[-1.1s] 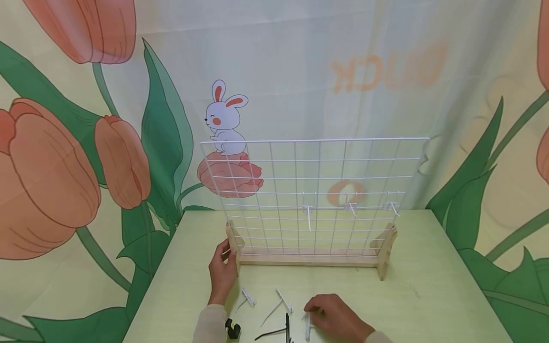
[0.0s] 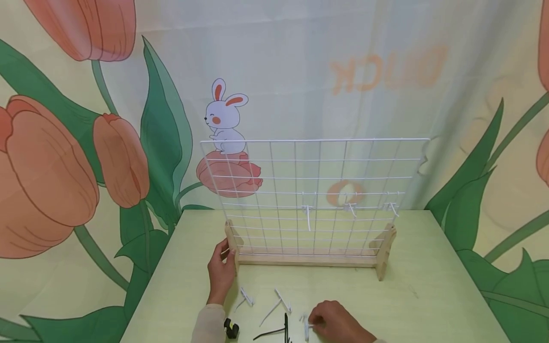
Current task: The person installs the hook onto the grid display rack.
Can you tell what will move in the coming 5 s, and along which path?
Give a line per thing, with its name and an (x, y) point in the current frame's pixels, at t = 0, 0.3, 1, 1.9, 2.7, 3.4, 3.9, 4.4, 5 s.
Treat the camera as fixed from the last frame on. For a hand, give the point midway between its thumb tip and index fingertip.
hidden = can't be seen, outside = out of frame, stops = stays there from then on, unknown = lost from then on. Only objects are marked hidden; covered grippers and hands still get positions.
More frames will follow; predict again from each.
short white metal hook: (307, 327) (307, 328) (306, 327) (303, 308) (300, 292) (290, 267) (281, 247) (269, 229) (263, 214)
right hand: (308, 313) (308, 315) (308, 311) (302, 298) (300, 280) (292, 258) (284, 243) (270, 225) (263, 212)

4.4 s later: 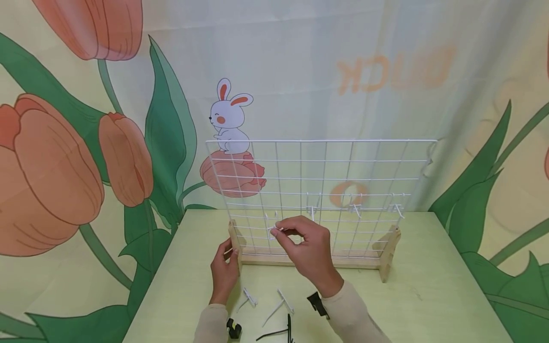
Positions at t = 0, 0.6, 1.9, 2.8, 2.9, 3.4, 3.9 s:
short white metal hook: (273, 230) (267, 214) (268, 202) stops
right hand: (274, 226) (267, 212) (265, 202) (266, 213) (266, 215) (272, 237) (283, 271)

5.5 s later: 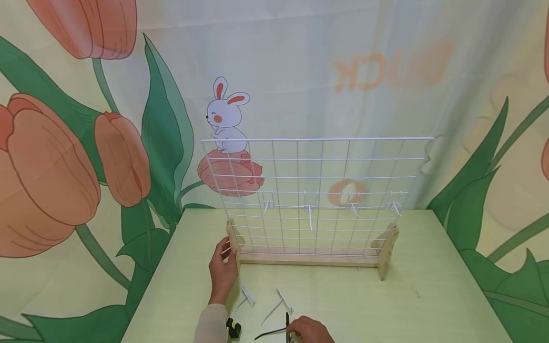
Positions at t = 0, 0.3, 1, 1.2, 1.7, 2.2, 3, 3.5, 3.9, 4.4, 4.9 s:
black metal hook: hidden (284, 327) (288, 325) (289, 325) (291, 320) (291, 319) (292, 319) stops

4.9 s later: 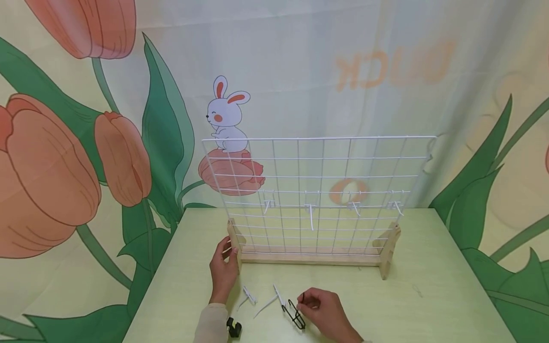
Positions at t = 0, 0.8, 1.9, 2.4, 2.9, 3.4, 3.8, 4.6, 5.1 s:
black metal hook: (294, 314) (281, 293) (258, 258) (246, 238) (239, 220) (233, 204) (227, 194) stops
right hand: (296, 294) (285, 276) (266, 246) (252, 232) (241, 219) (231, 210) (221, 203) (221, 205) (222, 209)

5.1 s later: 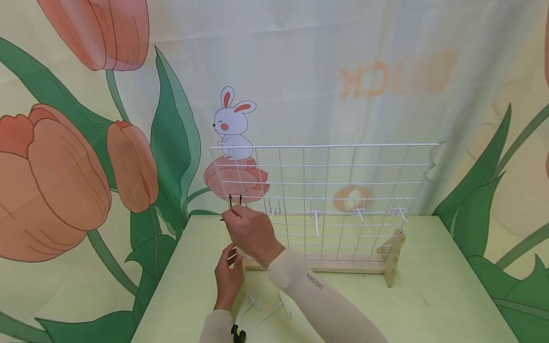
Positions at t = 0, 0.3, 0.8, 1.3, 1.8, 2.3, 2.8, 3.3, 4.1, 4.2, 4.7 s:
long white metal hook: (282, 306) (282, 306) (282, 306) (282, 306) (282, 306) (282, 306) (282, 306) (283, 304) (285, 300) (285, 299) (286, 296)
right hand: (229, 215) (229, 219) (230, 224) (235, 230) (247, 236) (261, 259) (271, 278) (281, 295) (289, 293) (290, 290) (291, 281)

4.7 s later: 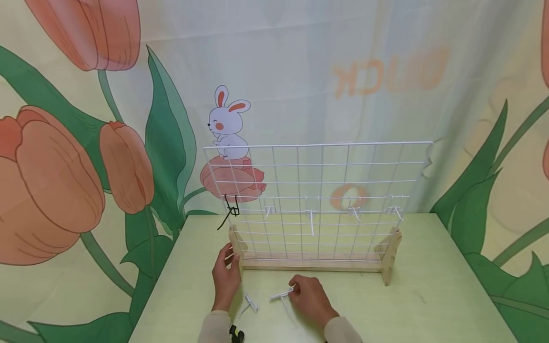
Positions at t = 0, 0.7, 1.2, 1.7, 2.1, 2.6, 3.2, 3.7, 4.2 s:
long white metal hook: (281, 296) (280, 292) (281, 293) (281, 294) (283, 294) (291, 299) (296, 293) (304, 279) (315, 267)
right hand: (289, 280) (286, 275) (285, 288) (286, 290) (289, 288) (291, 282) (296, 276) (304, 266) (314, 257)

